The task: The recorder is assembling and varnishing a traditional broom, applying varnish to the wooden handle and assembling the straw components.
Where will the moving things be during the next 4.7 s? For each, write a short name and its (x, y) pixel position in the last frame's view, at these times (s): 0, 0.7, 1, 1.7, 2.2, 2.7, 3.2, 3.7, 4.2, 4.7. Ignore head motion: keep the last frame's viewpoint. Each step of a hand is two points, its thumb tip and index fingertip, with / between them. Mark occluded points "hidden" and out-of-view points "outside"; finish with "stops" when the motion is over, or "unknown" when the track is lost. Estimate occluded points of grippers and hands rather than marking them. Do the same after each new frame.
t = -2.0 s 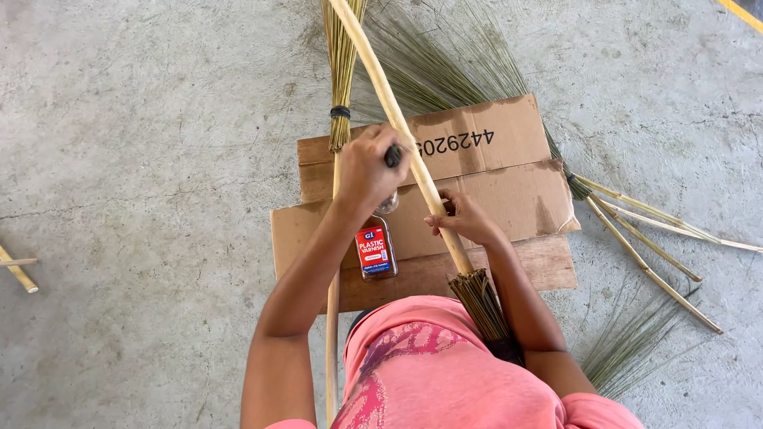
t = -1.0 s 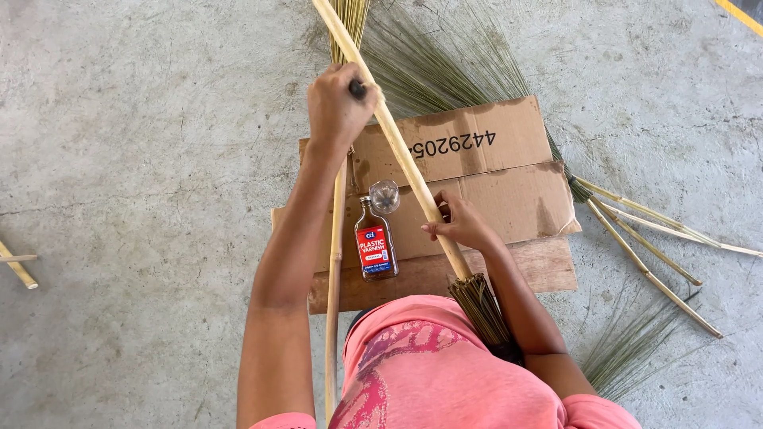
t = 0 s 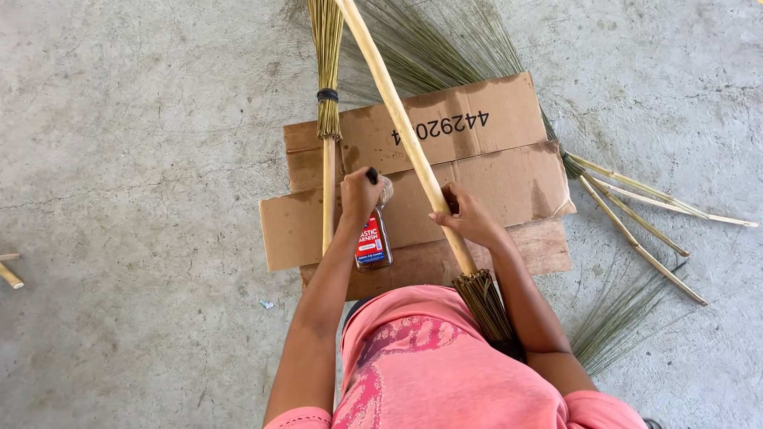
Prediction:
green and black paintbrush: (374, 179) (375, 175) (368, 178) (344, 163) (355, 92) (352, 79) (357, 86) (382, 136) (399, 167) (411, 179)
left hand: (380, 177)/(374, 180) (379, 173)/(370, 178) (374, 178)/(367, 178) (342, 157)/(342, 159) (363, 86)/(358, 89) (356, 69)/(351, 67) (369, 83)/(361, 82) (393, 143)/(388, 140) (404, 169)/(403, 170) (418, 187)/(416, 184)
right hand: (429, 216)/(438, 200) (430, 217)/(441, 198) (430, 217)/(441, 199) (434, 215)/(444, 200) (426, 222)/(437, 204) (424, 228)/(435, 208) (437, 212)/(425, 206) (436, 219)/(429, 211) (431, 224)/(428, 216) (458, 195)/(443, 206)

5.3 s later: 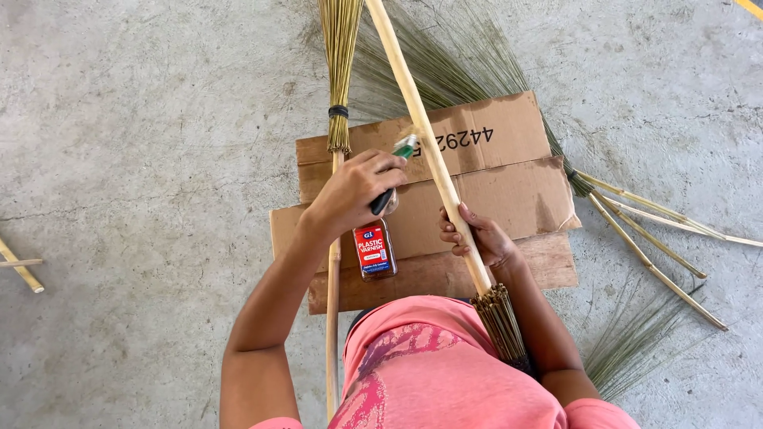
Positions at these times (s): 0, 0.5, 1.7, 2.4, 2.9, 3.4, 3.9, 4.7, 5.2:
straw broom with pale crooked wooden handle: (452, 205) (448, 205) (436, 209) (428, 209) (423, 212) (422, 211) (422, 212) (415, 217) (423, 216)
green and black paintbrush: (397, 161) (416, 181) (324, 104) (347, 68) (365, 63) (305, 21) (334, 63) (296, 47) (313, 51)
left hand: (392, 189)/(401, 181) (401, 201)/(415, 207) (334, 111)/(325, 99) (353, 71)/(346, 56) (361, 71)/(361, 49) (324, 21)/(317, 3) (337, 61)/(339, 64) (296, 41)/(306, 43) (320, 41)/(316, 43)
right hand: (465, 202)/(444, 217) (461, 206)/(443, 218) (440, 218)/(430, 222) (431, 225)/(422, 214) (422, 232)/(422, 215) (421, 231)/(422, 214) (421, 232)/(423, 219) stops

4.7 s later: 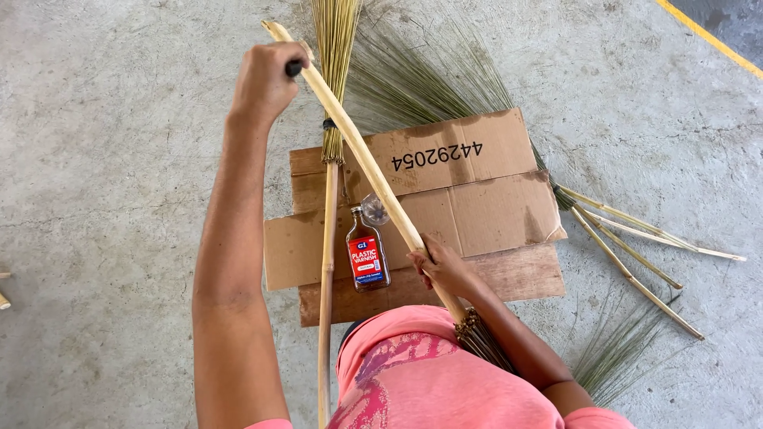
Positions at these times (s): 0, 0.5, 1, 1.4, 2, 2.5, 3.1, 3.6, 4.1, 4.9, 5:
straw broom with pale crooked wooden handle: (409, 234) (416, 233) (413, 236) (433, 230) (472, 213) (464, 205) (462, 208) (463, 204) (460, 212) stops
green and black paintbrush: (294, 67) (314, 72) (282, 60) (242, 76) (264, 159) (290, 203) (317, 219) (319, 227) (339, 227) (347, 248) (341, 241)
left hand: (294, 61)/(305, 63) (321, 62)/(317, 65) (281, 49)/(283, 52) (248, 67)/(250, 68) (269, 154)/(267, 154) (294, 199)/(292, 199) (318, 216)/(317, 218) (319, 222)/(316, 223) (345, 230)/(340, 228) (317, 260)/(325, 258) (322, 250)/(327, 247)
right hand: (410, 253)/(413, 242) (414, 249)/(416, 237) (411, 253)/(415, 247) (432, 245)/(430, 242) (463, 209)/(474, 216) (454, 200)/(466, 199) (453, 207)/(469, 206) (455, 211)/(475, 199) (396, 254)/(403, 240) (390, 294)/(394, 271) (387, 289)/(393, 263)

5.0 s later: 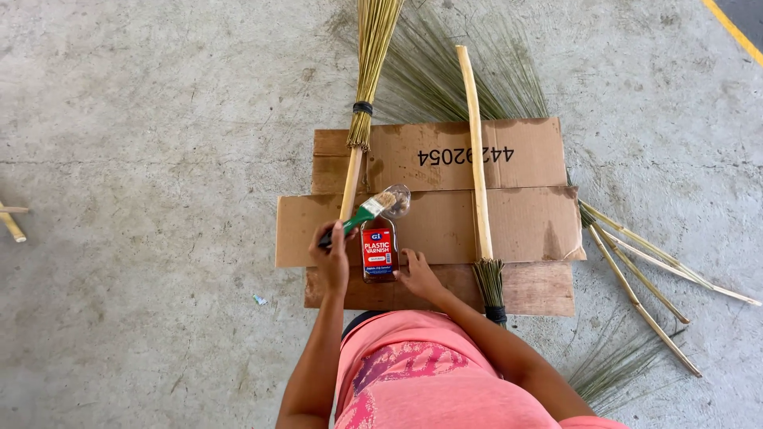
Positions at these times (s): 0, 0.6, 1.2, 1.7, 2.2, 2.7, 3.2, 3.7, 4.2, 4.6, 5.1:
green and black paintbrush: (359, 218) (397, 206) (402, 205) (393, 211) (453, 214) (459, 195) (449, 197) (470, 217) stops
glass varnish bottle with red label: (378, 247) (378, 247) (378, 247) (378, 247) (378, 247) (378, 247) (385, 240) (387, 247) (454, 385) hidden hidden
small silver bottle cap: (381, 194) (381, 194) (381, 194) (381, 194) (381, 194) (381, 194) (379, 198) (374, 200) (390, 209) (418, 214) (456, 244)
left hand: (339, 224)/(344, 222) (397, 207)/(390, 205) (410, 226)/(394, 199) (396, 229)/(391, 220) (433, 265)/(439, 242) (399, 258)/(372, 230) (411, 258)/(364, 226) (405, 257)/(361, 225) (416, 275)/(368, 227) (436, 273)/(394, 223) (438, 300)/(412, 234)
right hand: (394, 273)/(403, 249) (393, 255)/(414, 232) (397, 221)/(418, 172) (393, 215)/(420, 169) (444, 245)/(424, 238) (456, 220)/(465, 200) (443, 231)/(461, 208) (432, 226)/(443, 205) (421, 189)/(428, 186) (399, 207)/(442, 207) (439, 222)/(465, 224)

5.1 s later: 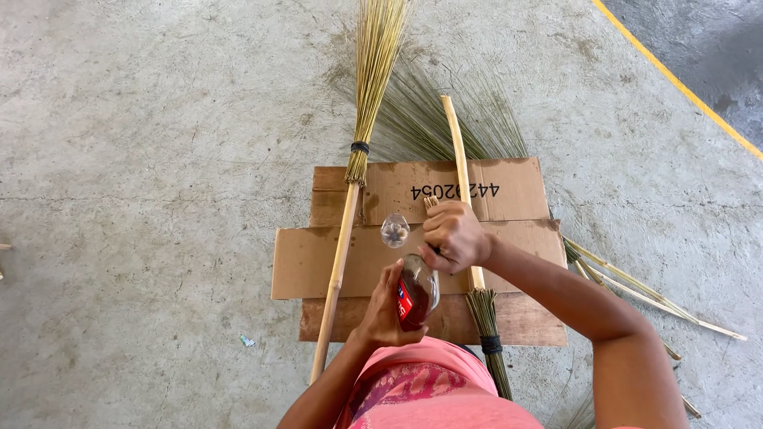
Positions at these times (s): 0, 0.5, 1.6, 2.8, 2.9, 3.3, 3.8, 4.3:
glass varnish bottle with red label: (416, 292) (399, 275) (399, 244) (386, 257) stops
small silver bottle cap: (429, 250) (432, 233) (443, 190) (462, 216) stops
left hand: (422, 326)/(396, 259) (418, 314)/(393, 245) (393, 287)/(375, 230) (378, 298)/(362, 241) stops
right hand: (420, 245)/(445, 248) (430, 249)/(443, 234) (442, 206)/(433, 185) (457, 229)/(453, 213) stops

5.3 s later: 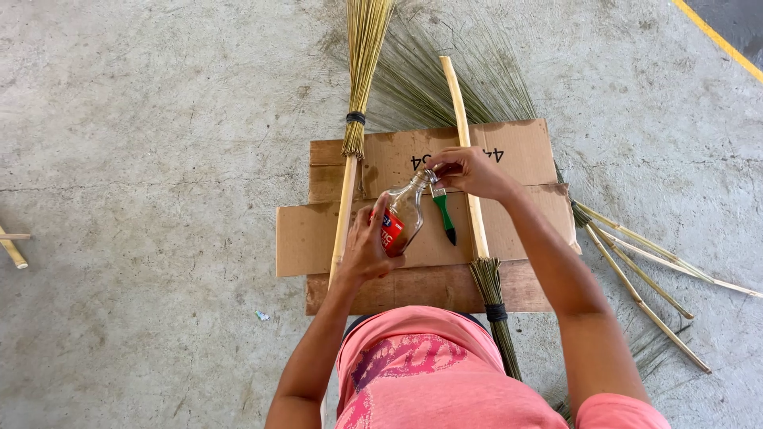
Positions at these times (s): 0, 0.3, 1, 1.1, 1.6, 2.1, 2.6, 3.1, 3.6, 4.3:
glass varnish bottle with red label: (399, 220) (405, 222) (417, 219) (418, 221) (430, 242) (433, 244) (432, 244) (434, 261) (428, 257) (358, 228)
small silver bottle cap: (430, 175) (437, 178) (446, 178) (449, 177) (463, 203) (466, 207) (466, 203) (468, 225) (455, 217) (357, 186)
left hand: (400, 263)/(382, 194) (404, 265)/(391, 193) (414, 264)/(402, 192) (415, 266)/(403, 192) (420, 288)/(419, 205) (423, 283)/(421, 213) (422, 294)/(418, 211) (421, 310)/(430, 219) (426, 298)/(417, 218) (379, 253)/(336, 212)
right hand: (440, 181)/(427, 164) (449, 178)/(428, 167) (454, 183)/(439, 170) (449, 182)/(443, 171) (455, 197)/(477, 191) (461, 192)/(477, 203) (457, 184)/(446, 177) (516, 189)/(459, 188) (465, 171)/(448, 182) (474, 200)/(469, 190)

